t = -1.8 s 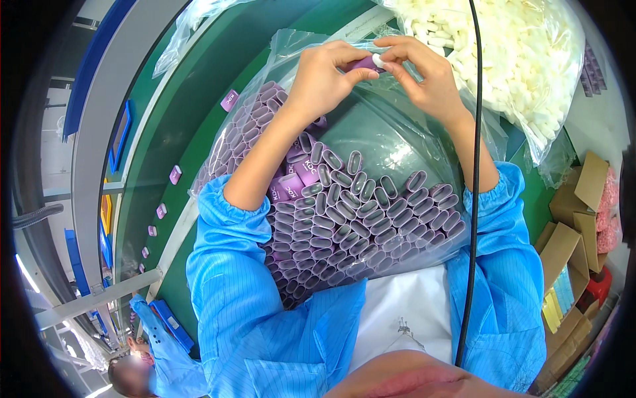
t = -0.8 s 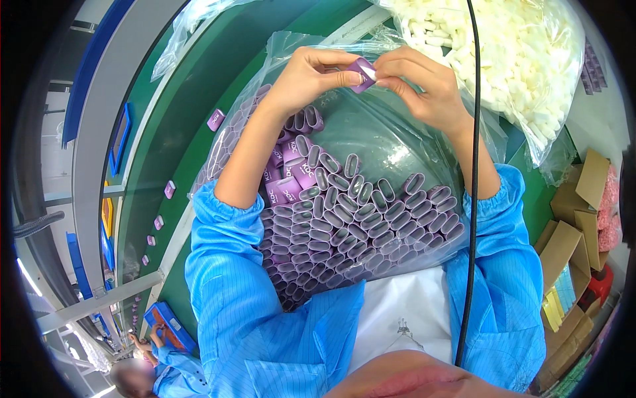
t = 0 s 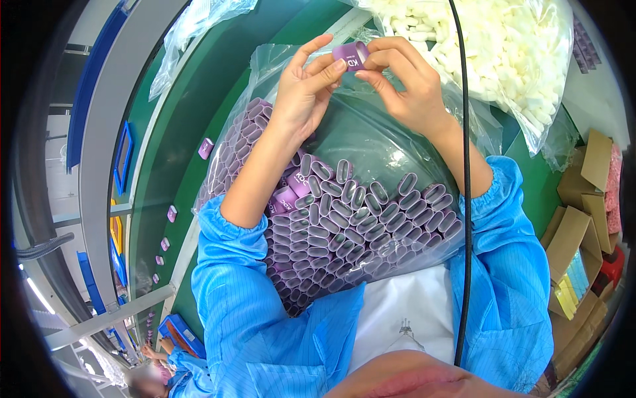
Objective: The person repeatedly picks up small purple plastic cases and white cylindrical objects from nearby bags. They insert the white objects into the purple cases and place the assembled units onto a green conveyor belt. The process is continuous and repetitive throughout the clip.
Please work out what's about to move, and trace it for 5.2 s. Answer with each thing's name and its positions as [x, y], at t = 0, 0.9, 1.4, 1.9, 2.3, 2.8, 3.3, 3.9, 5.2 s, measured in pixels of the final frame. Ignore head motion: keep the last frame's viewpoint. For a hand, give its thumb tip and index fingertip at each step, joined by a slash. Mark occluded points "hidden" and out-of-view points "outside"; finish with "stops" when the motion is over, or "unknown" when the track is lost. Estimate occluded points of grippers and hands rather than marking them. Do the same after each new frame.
purple plastic case: [350, 56] [347, 61] [346, 61] [343, 56] [233, 94] [182, 175] stops
white foam insert: hidden hidden hidden hidden hidden [396, 40] [356, 62] [353, 54] [382, 56]
left hand: [339, 63]/[330, 40] [344, 65]/[342, 43] [342, 67]/[328, 41] [339, 57]/[332, 39] [238, 87]/[235, 84] [313, 127]/[303, 102] [352, 80]/[347, 62] [350, 71]/[348, 51] [339, 79]/[347, 69]
right hand: [362, 76]/[372, 67] [361, 76]/[368, 64] [363, 75]/[371, 68] [365, 65]/[371, 53] [457, 71]/[448, 57] [396, 45]/[398, 35] [363, 69]/[360, 61] [367, 73]/[361, 58] [386, 62]/[386, 56]

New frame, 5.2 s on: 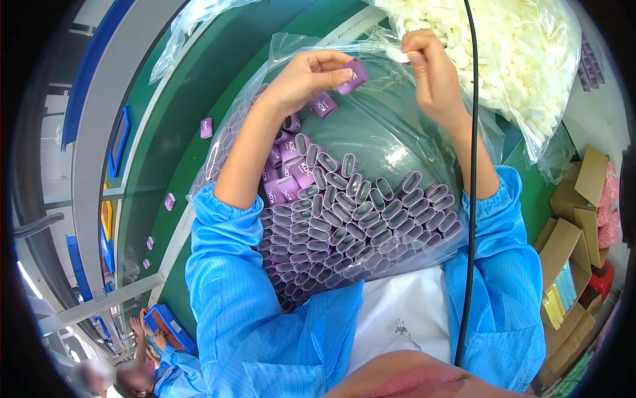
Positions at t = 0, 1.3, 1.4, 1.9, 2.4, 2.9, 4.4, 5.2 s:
purple plastic case: [351, 77] [355, 69] [358, 72] [357, 73] [342, 48] [191, 154] stops
purple plastic case: [323, 104] [323, 104] [323, 104] [323, 104] [323, 104] [323, 104] [352, 58] [319, 33]
white foam insert: [396, 55] [370, 62] [370, 66] [370, 68] [355, 47] hidden hidden hidden
white foam insert: hidden hidden hidden hidden hidden hidden [371, 53] [335, 29]
left hand: [350, 73]/[358, 65] [362, 77]/[361, 60] [366, 79]/[363, 63] [360, 75]/[362, 59] [347, 54]/[345, 41] [228, 62]/[214, 61] [359, 66]/[357, 47] [322, 37]/[322, 24]
right hand: [399, 61]/[400, 55] [382, 68]/[377, 60] [377, 71]/[375, 62] [382, 76]/[380, 71] [389, 65]/[391, 52] [452, 60]/[463, 63] [378, 62]/[376, 57] [413, 38]/[413, 33]

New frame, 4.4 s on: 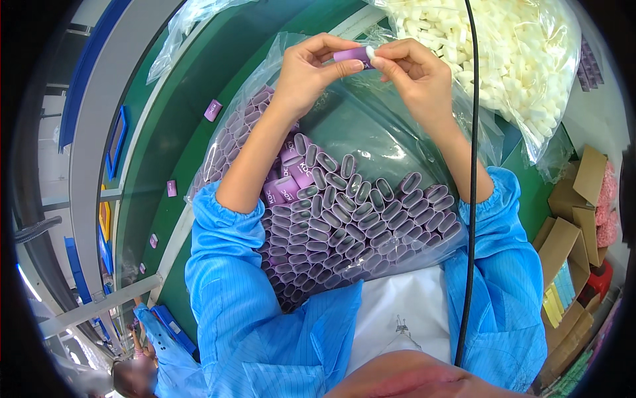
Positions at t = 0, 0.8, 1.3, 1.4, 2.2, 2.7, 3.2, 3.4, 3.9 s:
purple plastic case: [353, 59] [319, 33] [177, 174] stops
white foam insert: [371, 53] [334, 28] hidden hidden hidden hidden hidden hidden hidden
white foam insert: hidden hidden hidden hidden [423, 31] [380, 50] [377, 52] [375, 53] [370, 48]
left hand: [359, 66]/[357, 47] [321, 36]/[321, 24] [237, 60]/[212, 55] [241, 61]/[221, 64] [358, 160]/[346, 129] [363, 64]/[361, 48] [363, 67]/[366, 48] [360, 65]/[364, 46] [351, 58]/[354, 42]
right hand: [378, 62]/[376, 57] [414, 38]/[413, 33] [409, 41]/[427, 40] [411, 41]/[426, 39] [418, 33]/[424, 30] [389, 55]/[380, 47] [390, 59]/[387, 49] [393, 60]/[386, 51] [388, 66]/[386, 57]

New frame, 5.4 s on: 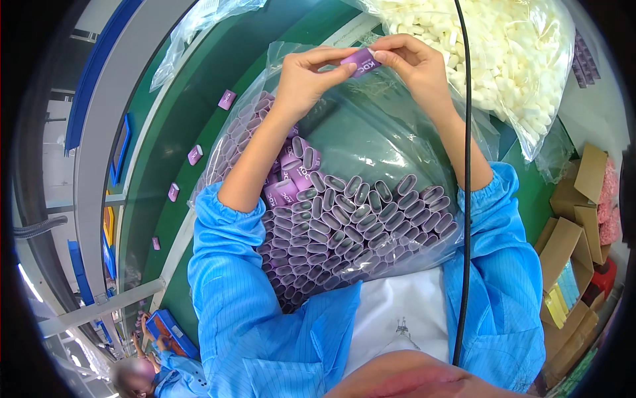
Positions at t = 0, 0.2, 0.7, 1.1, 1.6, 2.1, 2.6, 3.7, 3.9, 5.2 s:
purple plastic case: [360, 63] [364, 54] [243, 83] [228, 102] [205, 135] [177, 185] stops
purple plastic case: hidden hidden hidden hidden [308, 42] [346, 47] [348, 47] [245, 40] [247, 78] [223, 105]
purple plastic case: hidden hidden hidden hidden [327, 112] [327, 112] [327, 112] [327, 112] [327, 112] [345, 55]
white foam insert: hidden hidden hidden hidden [386, 28] [364, 38] [361, 39] hidden hidden hidden
left hand: [351, 67]/[354, 52] [352, 61]/[356, 49] [239, 74]/[239, 73] [270, 114]/[292, 95] [299, 56]/[302, 41] [338, 53]/[338, 41] [339, 52]/[349, 50] [244, 45]/[245, 47] [240, 74]/[233, 78] [346, 61]/[345, 43]
right hand: [378, 56]/[374, 49] [378, 58]/[377, 51] [419, 37]/[416, 28] [419, 42]/[415, 36] [391, 37]/[390, 26] [371, 45]/[366, 36] [368, 55]/[369, 48] [422, 36]/[418, 32] [429, 46]/[420, 38] [367, 62]/[372, 58]

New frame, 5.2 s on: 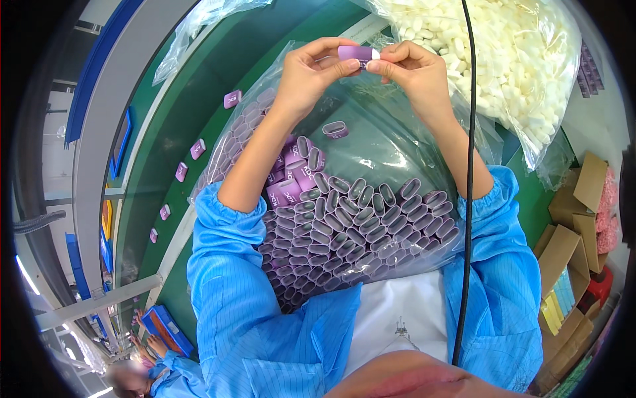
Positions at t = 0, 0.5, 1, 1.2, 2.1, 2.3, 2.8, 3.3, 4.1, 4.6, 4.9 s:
purple plastic case: [355, 57] [359, 56] [355, 49] [354, 47] [245, 81] [238, 89] [200, 143] stops
purple plastic case: [335, 129] [335, 129] [335, 129] [335, 129] [335, 129] [335, 129] [348, 55] [359, 57] [270, 42] [341, 57] [252, 48]
white foam insert: [376, 55] [376, 48] [373, 47] [367, 40] hidden hidden hidden hidden hidden hidden hidden
white foam insert: hidden hidden hidden hidden hidden hidden [410, 24] [372, 47] [283, 33] hidden hidden
left hand: [354, 63]/[354, 44] [358, 60]/[356, 44] [355, 52]/[350, 38] [353, 52]/[349, 38] [241, 74]/[230, 64] [309, 94]/[303, 62] [350, 58]/[351, 47] [362, 63]/[358, 45] [277, 37]/[281, 30] [344, 50]/[347, 38] [261, 46]/[261, 39]
right hand: [375, 64]/[380, 61] [380, 54]/[382, 54] [380, 61]/[378, 52] [377, 62]/[376, 51] [414, 48]/[408, 41] [414, 60]/[402, 48] [404, 33]/[405, 28] [378, 50]/[373, 41] [405, 34]/[401, 18] [357, 65]/[356, 40] [416, 38]/[420, 29]

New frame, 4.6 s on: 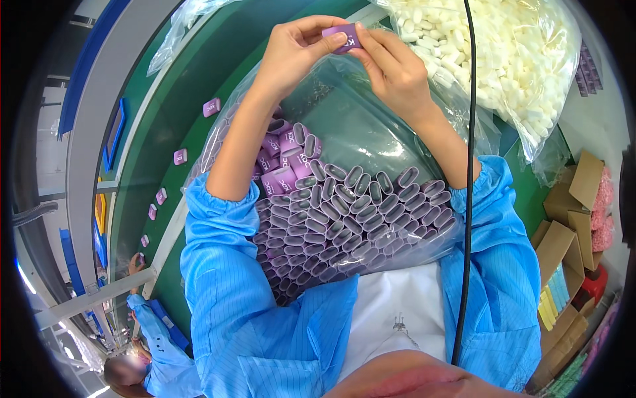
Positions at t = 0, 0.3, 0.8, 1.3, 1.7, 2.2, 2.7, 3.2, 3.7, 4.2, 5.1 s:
purple plastic case: [342, 38] [249, 34] [224, 89] stops
purple plastic case: hidden hidden hidden [350, 53] [349, 59] [352, 55] [344, 43] [241, 77] stops
purple plastic case: hidden hidden hidden hidden hidden hidden hidden hidden [350, 70] [362, 60] [362, 56]
white foam insert: hidden hidden hidden [362, 46] [360, 55] [355, 45] [349, 37] hidden hidden hidden hidden
white foam insert: hidden hidden hidden hidden hidden hidden hidden hidden [413, 16] [381, 53] [373, 49]
left hand: [343, 37]/[346, 26] [258, 33]/[259, 27] [310, 108]/[295, 93] [348, 58]/[348, 46] [353, 64]/[356, 47] [350, 57]/[353, 42] [327, 43]/[331, 31] [272, 52]/[261, 44] [354, 86]/[353, 68] [365, 67]/[368, 49] [363, 63]/[366, 45]
right hand: [355, 52]/[355, 27] [415, 28]/[420, 20] [428, 36]/[435, 33] [372, 52]/[372, 47] [370, 62]/[365, 53] [369, 62]/[364, 48] [385, 48]/[382, 29] [426, 47]/[426, 42] [415, 29]/[419, 23] [385, 59]/[390, 51] [381, 52]/[377, 47]

